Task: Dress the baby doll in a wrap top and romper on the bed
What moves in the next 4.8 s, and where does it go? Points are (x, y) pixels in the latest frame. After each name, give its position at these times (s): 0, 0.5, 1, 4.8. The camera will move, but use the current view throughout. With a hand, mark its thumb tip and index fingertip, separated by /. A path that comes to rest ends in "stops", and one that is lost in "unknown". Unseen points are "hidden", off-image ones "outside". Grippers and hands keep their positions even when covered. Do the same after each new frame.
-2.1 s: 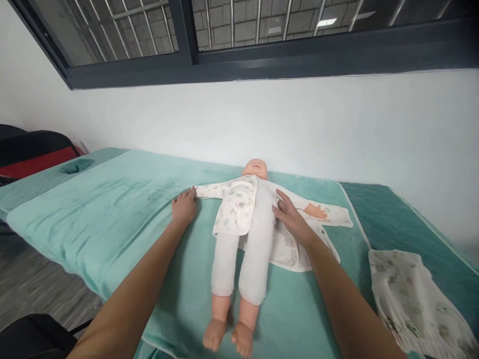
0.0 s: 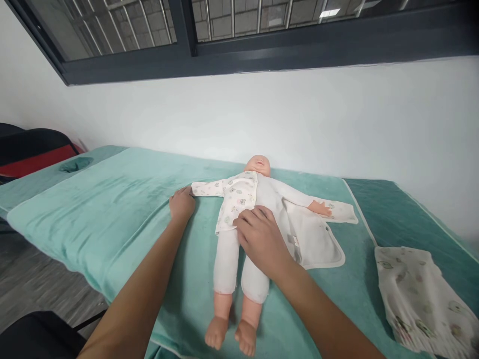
white patterned baby wrap top: (242, 199) (242, 200) (241, 198) (279, 191)
right hand: (243, 227)/(235, 231) (239, 234)/(234, 241) (242, 236)/(239, 243) (286, 208)/(274, 194)

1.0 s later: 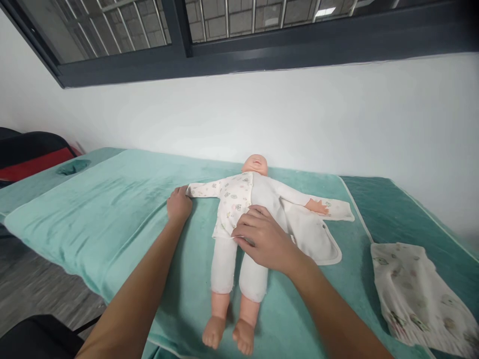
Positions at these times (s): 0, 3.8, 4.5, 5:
white patterned baby wrap top: (238, 197) (275, 190) (258, 196) (257, 201)
right hand: (238, 236)/(235, 243) (281, 207)/(269, 193) (267, 222)/(257, 205) (282, 236)/(272, 208)

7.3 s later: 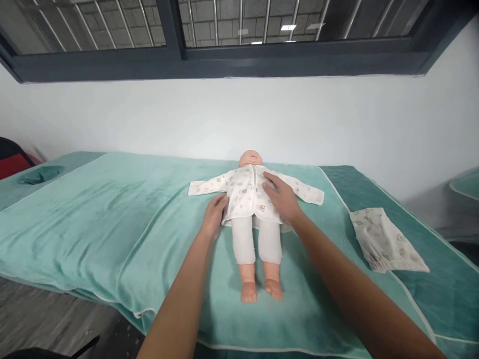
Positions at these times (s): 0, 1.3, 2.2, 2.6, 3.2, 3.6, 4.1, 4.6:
white patterned baby wrap top: (251, 191) hidden (258, 185) (262, 192) stops
white patterned baby pants: (384, 241) (384, 241) (384, 241) (384, 241) (372, 249) (282, 263) (231, 287) (199, 310)

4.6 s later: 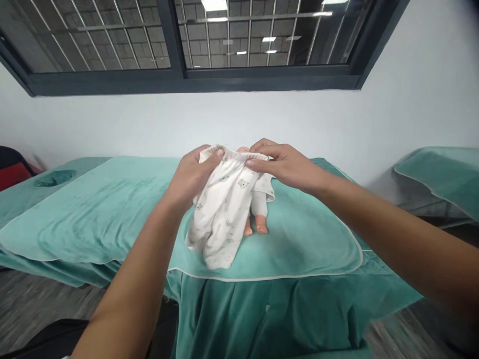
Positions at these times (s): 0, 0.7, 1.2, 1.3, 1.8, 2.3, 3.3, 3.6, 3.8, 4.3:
white patterned baby pants: (225, 204) (240, 212) (240, 213) (241, 213) (245, 206) (253, 211) (255, 226) (253, 211) (251, 206) (248, 205)
left hand: (227, 152)/(224, 161) (240, 170)/(243, 181) (242, 177)/(246, 176) (243, 177)/(250, 179) (246, 180)/(250, 175) (257, 194)/(258, 191) (268, 214)/(269, 208) (260, 195)/(257, 194) (253, 187)/(253, 187) (243, 187)/(242, 187)
right hand: (246, 165)/(247, 170) (251, 166)/(245, 172) (246, 197)/(244, 204) (247, 188)/(244, 194) (254, 195)/(247, 200) (272, 186)/(260, 187) (275, 208)/(274, 209) unknown

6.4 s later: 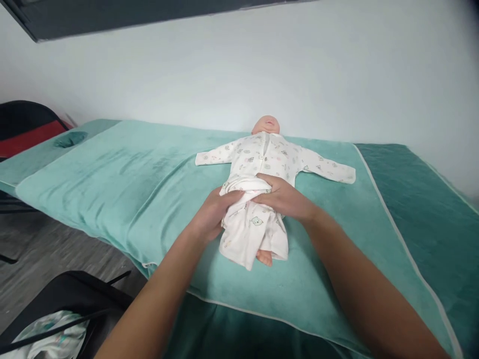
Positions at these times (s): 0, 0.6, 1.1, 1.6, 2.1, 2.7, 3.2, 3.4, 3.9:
white patterned baby wrap top: (265, 158) (265, 158) (265, 158) (265, 158) (265, 158) (265, 158) (264, 156) (265, 155) (300, 167)
white patterned baby pants: (251, 219) (263, 260) (252, 257) (242, 237) (241, 214) (243, 215) (248, 222) stops
left hand: (248, 194)/(253, 189) (249, 269)/(247, 247) (228, 254)/(232, 252) (220, 206)/(221, 208) (229, 175)/(228, 172) (227, 183)/(228, 180) (244, 183)/(241, 178) (252, 185)/(254, 175) (206, 156)/(208, 161)
right hand: (251, 199)/(247, 193) (261, 219)/(252, 222) (255, 226)/(258, 229) (246, 221)/(245, 216) (248, 196)/(251, 199) (247, 195)/(251, 192) (265, 185)/(268, 183) (270, 180)/(271, 185) (337, 172)/(335, 178)

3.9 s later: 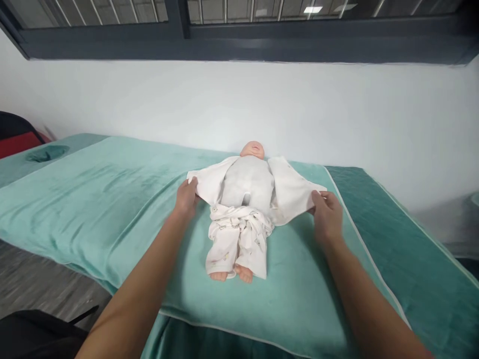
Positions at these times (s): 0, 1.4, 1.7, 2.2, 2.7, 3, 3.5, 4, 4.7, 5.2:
white patterned baby pants: (239, 239) (236, 241) (239, 236) (242, 231) (244, 215) (241, 218) (243, 218) (248, 216) (246, 216) (250, 220)
left hand: (199, 176)/(200, 181) (224, 219)/(224, 216) (230, 215)/(232, 214) (239, 199)/(238, 202) (229, 165)/(226, 169) (232, 169)/(230, 172) (233, 179)/(230, 187) (234, 172)/(245, 180) (233, 175)/(244, 182) (238, 175)/(248, 179)
right hand: (312, 192)/(312, 197) (250, 218)/(253, 218) (253, 200)/(258, 204) (258, 194)/(261, 199) (277, 184)/(281, 190) (271, 187)/(272, 187) (266, 206)/(268, 203) (268, 221)/(263, 217) (270, 198)/(273, 198) (266, 195)/(269, 191)

